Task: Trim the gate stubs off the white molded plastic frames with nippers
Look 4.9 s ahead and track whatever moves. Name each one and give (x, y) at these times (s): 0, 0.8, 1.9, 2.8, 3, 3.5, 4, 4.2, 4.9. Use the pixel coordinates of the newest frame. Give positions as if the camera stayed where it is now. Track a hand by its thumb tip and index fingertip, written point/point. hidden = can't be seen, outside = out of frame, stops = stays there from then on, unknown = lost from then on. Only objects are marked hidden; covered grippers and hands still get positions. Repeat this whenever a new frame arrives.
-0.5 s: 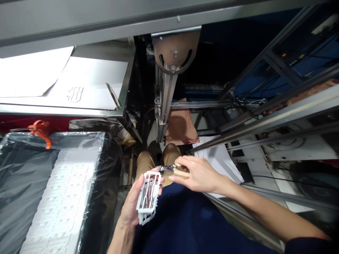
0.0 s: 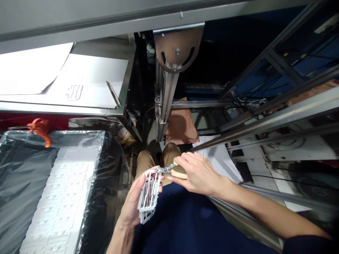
tan-handled nippers: (174, 171) (173, 169) (177, 154) (159, 151) (163, 147) (179, 149) (175, 148) (161, 143) (163, 150)
white molded plastic frames: (149, 195) (150, 195) (147, 188) (143, 184) (143, 183) (73, 109) (61, 85) (108, 125) (136, 157)
left hand: (146, 174)/(157, 167) (146, 173)/(157, 166) (141, 168)/(149, 158) (136, 164)/(145, 155) (138, 163)/(146, 155) (85, 105)/(81, 108) (72, 71)/(73, 78) (96, 99)/(107, 107) (121, 144)/(126, 143)
right hand: (170, 178)/(177, 166) (171, 175)/(179, 166) (170, 161)/(179, 163) (152, 160)/(154, 159) (156, 154)/(160, 155) (171, 154)/(174, 155) (167, 150)/(170, 153) (153, 148)/(157, 150) (153, 160)/(158, 160)

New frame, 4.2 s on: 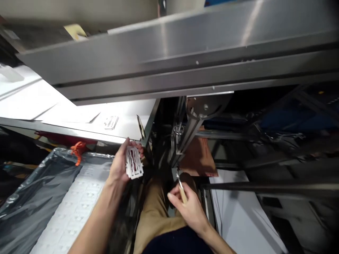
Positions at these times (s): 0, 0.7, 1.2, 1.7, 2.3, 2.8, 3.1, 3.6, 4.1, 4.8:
tan-handled nippers: (181, 189) (185, 206) (191, 203) (192, 212) (189, 224) outside outside outside outside outside
white molded plastic frames: (133, 162) (155, 207) (166, 206) (176, 238) outside outside outside outside outside outside
left hand: (129, 139)/(136, 145) (142, 186)/(146, 183) (163, 229)/(166, 211) (166, 220)/(169, 224) (167, 236)/(164, 243) outside outside outside outside outside/(183, 248)
right hand: (172, 195)/(175, 196) (173, 217)/(179, 217) (180, 215)/(184, 214) (184, 227)/(189, 224) (179, 249)/(182, 240) outside outside outside outside outside

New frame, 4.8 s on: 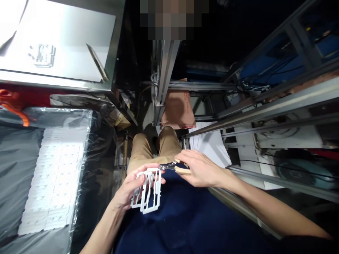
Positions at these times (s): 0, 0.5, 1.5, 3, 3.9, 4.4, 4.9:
tan-handled nippers: (175, 167) (174, 166) (171, 153) (169, 147) (172, 141) (159, 131) (159, 138)
white molded plastic frames: (149, 190) (147, 189) (144, 174) (150, 158) (160, 144) (74, 85) (14, 36)
left hand: (147, 175)/(158, 166) (143, 175)/(157, 166) (138, 156)/(146, 149) (144, 151)/(145, 152) (158, 140)/(157, 136) (86, 80)/(80, 82) (36, 32)/(46, 45)
right hand: (179, 171)/(178, 166) (182, 170)/(178, 163) (165, 164)/(170, 165) (158, 161)/(161, 157) (163, 146)/(160, 147) (147, 134)/(150, 135) unknown

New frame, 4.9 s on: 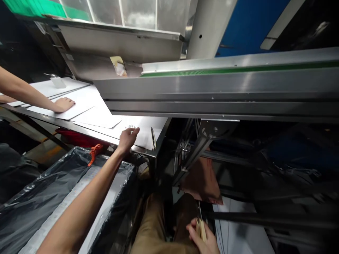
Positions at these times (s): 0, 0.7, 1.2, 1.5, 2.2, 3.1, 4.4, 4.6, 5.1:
tan-handled nippers: (192, 220) (193, 240) outside outside outside outside outside outside outside
white molded plastic frames: (131, 131) (170, 231) outside outside outside outside outside outside outside
left hand: (141, 130)/(139, 133) (162, 208)/(166, 206) (173, 240)/(172, 238) (174, 253)/(174, 244) outside outside outside outside outside

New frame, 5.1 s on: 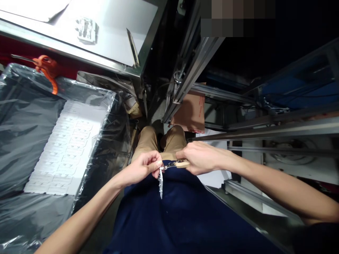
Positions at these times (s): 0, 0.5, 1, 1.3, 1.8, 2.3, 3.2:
tan-handled nippers: (176, 164) (188, 153) (177, 156) (177, 158) (177, 158) (179, 157) (182, 150)
white molded plastic frames: (160, 182) (158, 174) (159, 170) (159, 170) (158, 170) (156, 169) (160, 160)
left hand: (165, 161)/(161, 167) (163, 159)/(165, 158) (157, 148)/(171, 153) (158, 150)/(171, 153) (157, 150)/(170, 154) (155, 147)/(169, 150) (168, 163)/(166, 148)
right hand: (184, 166)/(188, 164) (191, 158)/(195, 158) (184, 161)/(181, 154) (184, 162)/(181, 156) (184, 161)/(185, 160) (183, 161)/(183, 156) (182, 154)/(185, 156)

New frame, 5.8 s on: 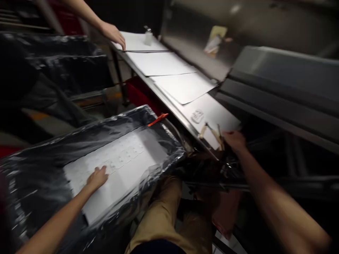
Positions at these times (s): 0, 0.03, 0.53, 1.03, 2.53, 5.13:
white molded plastic frames: (106, 172) (105, 172) (107, 176) (110, 178) (113, 177) hidden
right hand: (224, 132)/(227, 133) (224, 132)/(227, 133) (236, 161)/(237, 160) (214, 129)/(219, 134) (230, 173)/(229, 169) unknown

